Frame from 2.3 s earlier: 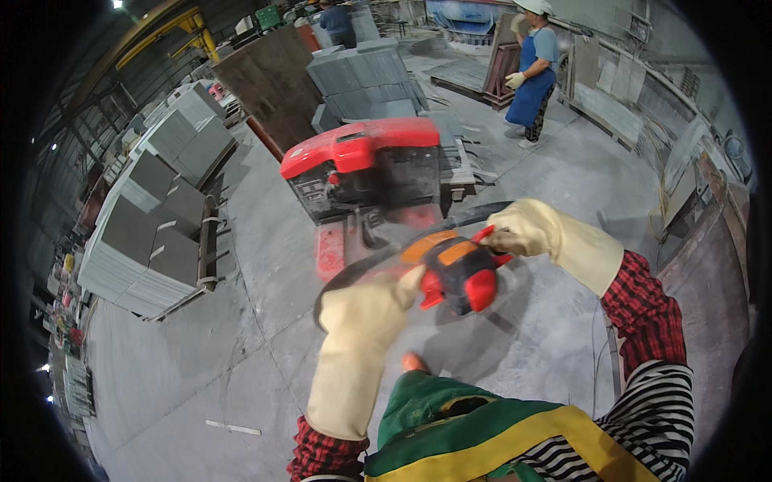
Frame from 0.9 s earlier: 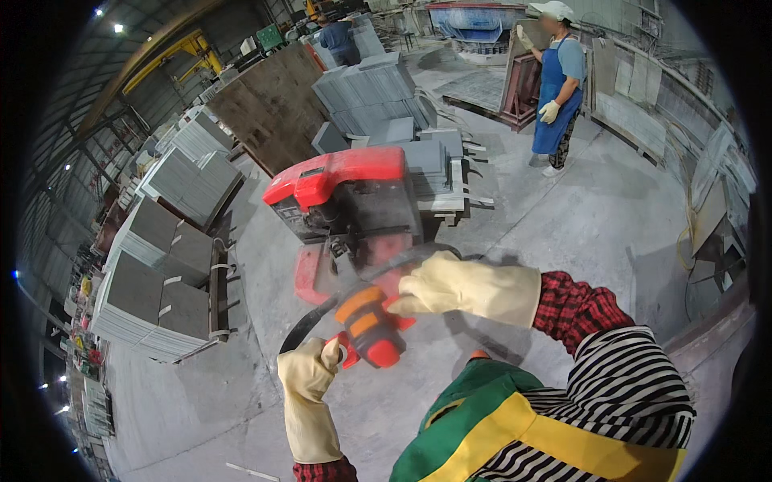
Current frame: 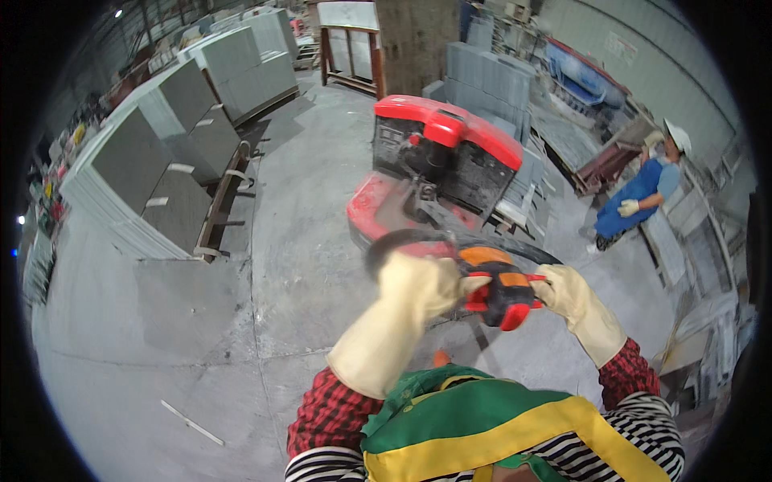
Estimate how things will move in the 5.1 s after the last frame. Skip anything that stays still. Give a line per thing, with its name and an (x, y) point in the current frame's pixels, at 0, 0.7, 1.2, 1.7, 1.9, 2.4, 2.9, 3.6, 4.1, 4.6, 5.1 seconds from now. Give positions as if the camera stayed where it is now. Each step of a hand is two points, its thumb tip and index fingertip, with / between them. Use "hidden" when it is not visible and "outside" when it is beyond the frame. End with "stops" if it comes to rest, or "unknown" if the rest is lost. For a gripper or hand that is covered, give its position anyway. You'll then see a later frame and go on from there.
red electric pallet jack: (428, 187) (389, 146) (378, 114) (366, 107) (362, 102) (368, 107) (379, 108) (387, 64) (426, 63) (434, 67) (434, 67)
wooden pallet stacked with grey stone tiles: (489, 106) (467, 85) (454, 69) (442, 61) (439, 61) (438, 60) (444, 58) (448, 48) (478, 53) (490, 61) (490, 61)
left hand: (479, 281)/(435, 287) (445, 203)/(409, 213) (412, 159)/(383, 168) (405, 128)/(381, 144) (400, 125)/(384, 138) (400, 126)/(405, 130) (404, 92)/(406, 103) (381, 91)/(372, 99) (382, 104)/(374, 97) stops
right hand: (530, 291)/(537, 288) (505, 223)/(507, 227) (470, 180)/(480, 190) (463, 166)/(476, 168) (457, 146)/(467, 160) (461, 149)/(473, 153) (499, 147)/(501, 153) (419, 112)/(430, 114) (416, 119)/(434, 124) (424, 121)/(429, 103) (422, 124)/(425, 102)

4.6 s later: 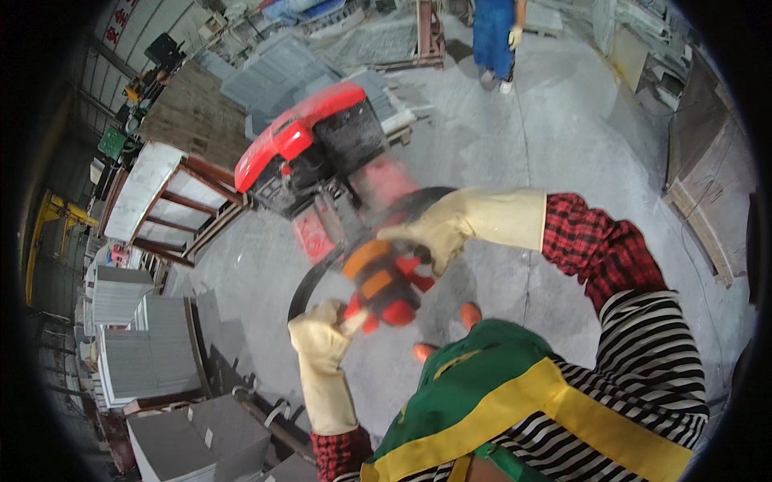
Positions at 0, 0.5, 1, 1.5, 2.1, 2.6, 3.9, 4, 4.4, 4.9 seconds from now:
red electric pallet jack: (326, 187) (322, 185) (314, 176) (308, 182) (323, 171) (337, 179) (361, 178) (370, 178) (402, 206) (392, 230)
left hand: (371, 311)/(341, 309) (365, 310)/(337, 309) (355, 304)/(327, 305) (345, 303)/(321, 303) (352, 301)/(323, 303) (355, 315)/(321, 306) (394, 346)/(363, 343) (400, 353)/(368, 351) (447, 393)/(407, 393) (458, 406)/(409, 400)
right hand: (445, 274)/(387, 233) (437, 272)/(380, 237) (429, 265)/(379, 236) (426, 271)/(376, 232) (424, 267)/(376, 231) (416, 279)/(407, 246) (464, 298)/(466, 284) (473, 305)/(473, 290) (506, 359)/(473, 308) (508, 376)/(459, 308)

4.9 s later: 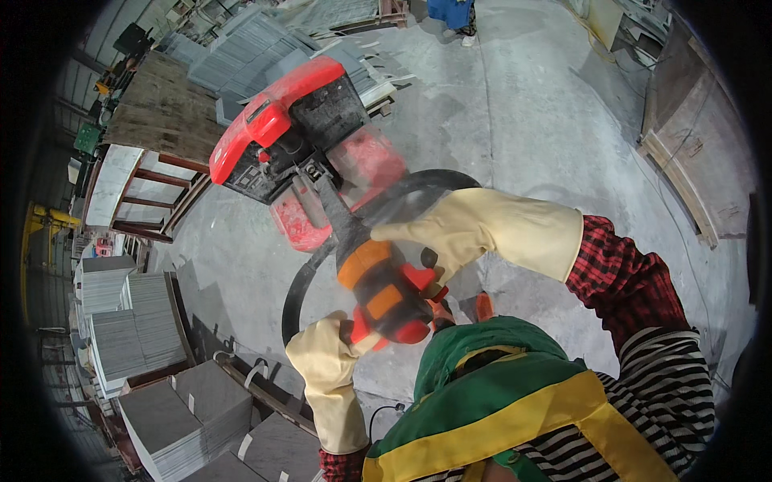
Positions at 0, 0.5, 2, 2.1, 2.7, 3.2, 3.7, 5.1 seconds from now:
red electric pallet jack: (308, 163) (304, 164) (336, 136) (335, 139) (299, 152) (282, 185) (284, 210) (493, 192)
left hand: (385, 327)/(341, 323) (387, 326)/(342, 321) (371, 299)/(336, 293) (371, 299)/(336, 293) (362, 308)/(321, 307) (355, 314)/(320, 305) (343, 301)/(308, 293) (525, 286)/(497, 260)
right hand: (434, 296)/(379, 230) (430, 268)/(383, 242) (427, 260)/(374, 222) (427, 260)/(375, 222) (416, 240)/(374, 218) (379, 223)/(372, 224) (405, 239)/(373, 209) (510, 268)/(512, 256)

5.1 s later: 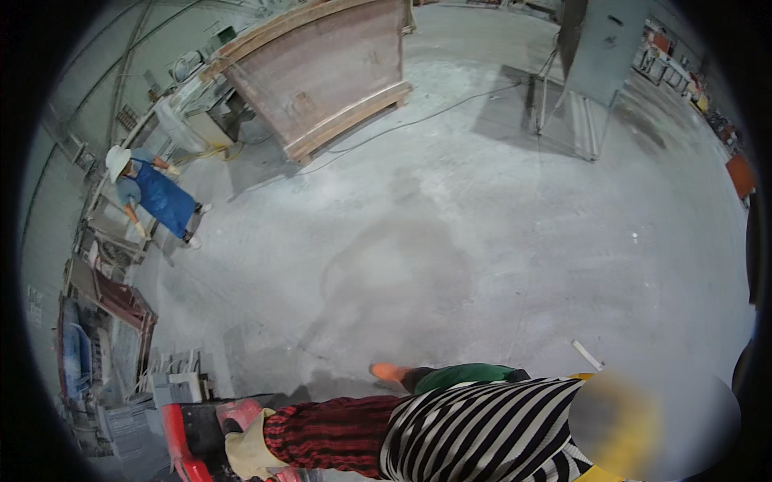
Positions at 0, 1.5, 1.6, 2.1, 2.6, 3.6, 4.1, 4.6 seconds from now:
red electric pallet jack: (217, 443) outside (565, 466) (683, 327) (750, 207) (688, 157) (708, 140) (686, 110)
left hand: (299, 437)/(274, 449) (608, 400)/(600, 415) (618, 360)/(609, 384) (682, 220)/(687, 250) (736, 213)/(741, 222) (709, 199)/(714, 207) (733, 174)/(734, 189) (712, 124)/(716, 150)
right hand: (283, 442)/(276, 435) (579, 341)/(560, 334) (578, 313)/(561, 303) (629, 177)/(602, 164) (692, 129)/(683, 123) (687, 160)/(681, 159) (715, 156)/(703, 149) (696, 122)/(686, 115)

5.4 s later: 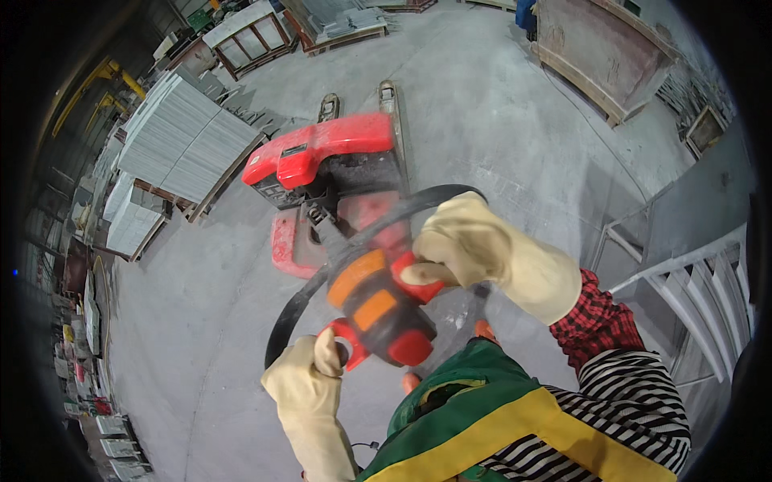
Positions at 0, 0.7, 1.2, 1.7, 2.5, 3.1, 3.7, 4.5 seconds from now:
red electric pallet jack: (328, 195) (342, 82) (294, 69) (250, 121) (218, 222) (180, 287) (203, 397) (186, 437)
left hand: (324, 330)/(321, 351) (371, 151)/(364, 179) (317, 121)/(295, 138) (277, 181)/(257, 185) (228, 318)/(206, 310) (197, 350)/(183, 337) (207, 433)/(195, 421) (185, 466)/(177, 456)
right hand: (411, 274)/(445, 254) (403, 111)/(411, 108) (340, 88)/(348, 82) (318, 123)/(311, 123) (262, 287)/(268, 266) (220, 332)/(225, 315) (224, 446)/(229, 439) (196, 479)/(194, 477)

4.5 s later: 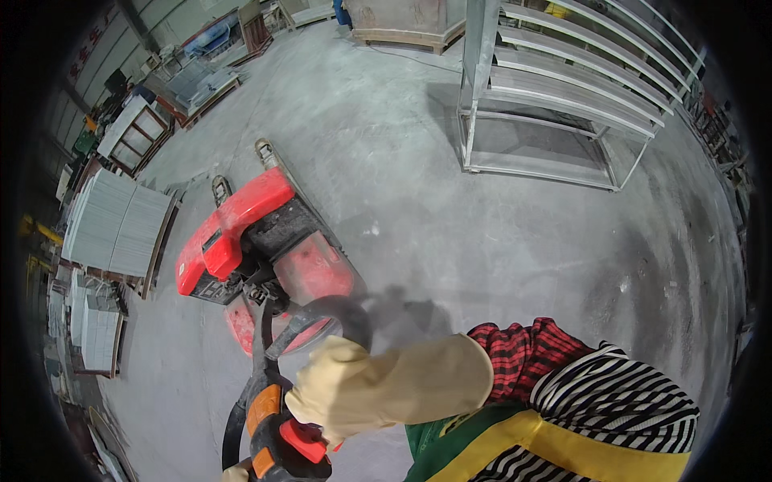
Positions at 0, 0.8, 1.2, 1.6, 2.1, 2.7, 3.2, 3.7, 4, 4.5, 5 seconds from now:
red electric pallet jack: (259, 268) outside outside outside outside (203, 476) (148, 436) (110, 428) (104, 401) (85, 360) (80, 311)
left hand: (281, 444)/(253, 431) outside outside outside outside outside outside (112, 450)/(123, 451) (102, 431)/(108, 429) (91, 379)/(95, 378) (83, 331)/(86, 335)
right hand: (321, 420)/(316, 397) outside outside outside/(346, 473) outside/(323, 461) outside/(234, 472) outside (121, 458)/(139, 464) (112, 445)/(126, 446) (98, 394)/(109, 398) (88, 345)/(99, 348)

